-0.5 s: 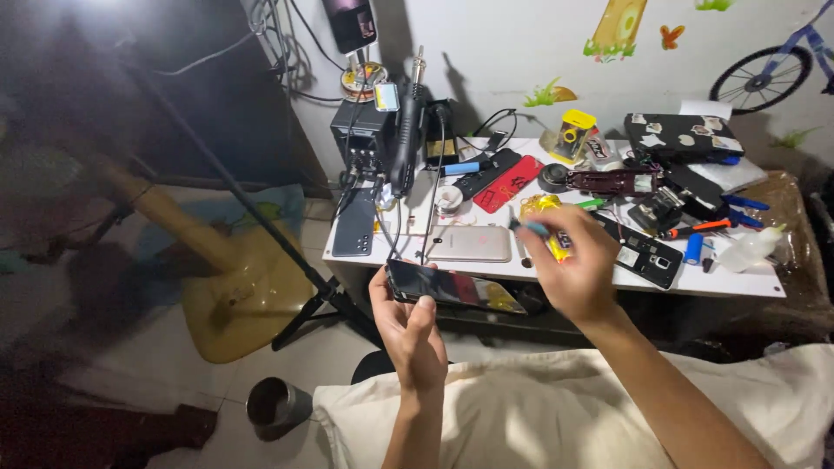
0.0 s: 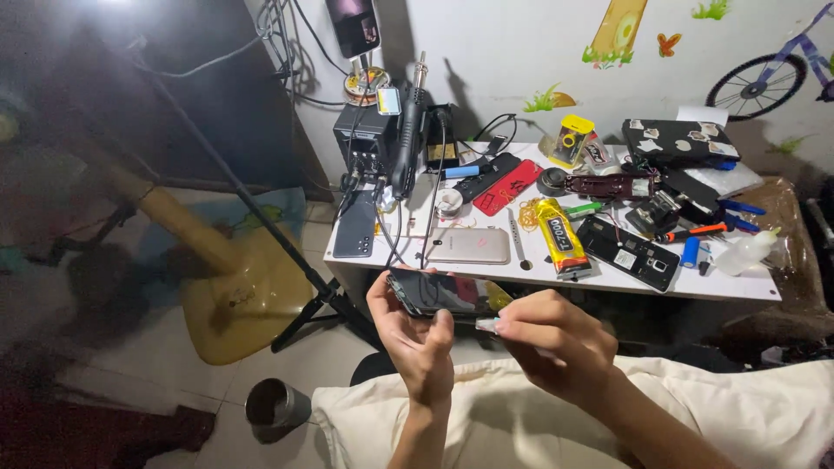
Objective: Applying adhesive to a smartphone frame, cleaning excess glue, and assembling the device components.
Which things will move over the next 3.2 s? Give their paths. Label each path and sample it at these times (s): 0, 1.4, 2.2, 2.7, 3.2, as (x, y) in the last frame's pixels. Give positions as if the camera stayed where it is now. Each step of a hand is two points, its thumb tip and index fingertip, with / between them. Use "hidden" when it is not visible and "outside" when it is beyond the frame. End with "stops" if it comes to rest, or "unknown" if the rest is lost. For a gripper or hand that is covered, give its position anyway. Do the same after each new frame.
black smartphone: (450, 296) (436, 296) (457, 299) (462, 304) (471, 318)
small blue scraper blade: (491, 324) (504, 322) (554, 236) stops
left hand: (443, 311)/(395, 271) (415, 314)/(374, 279) (435, 319)/(398, 276) (445, 316)/(403, 276) (440, 335)/(403, 291)
right hand: (499, 333)/(501, 328) (514, 333)/(510, 328) (545, 237)/(549, 222) (544, 230)/(548, 211) (514, 342)/(487, 289)

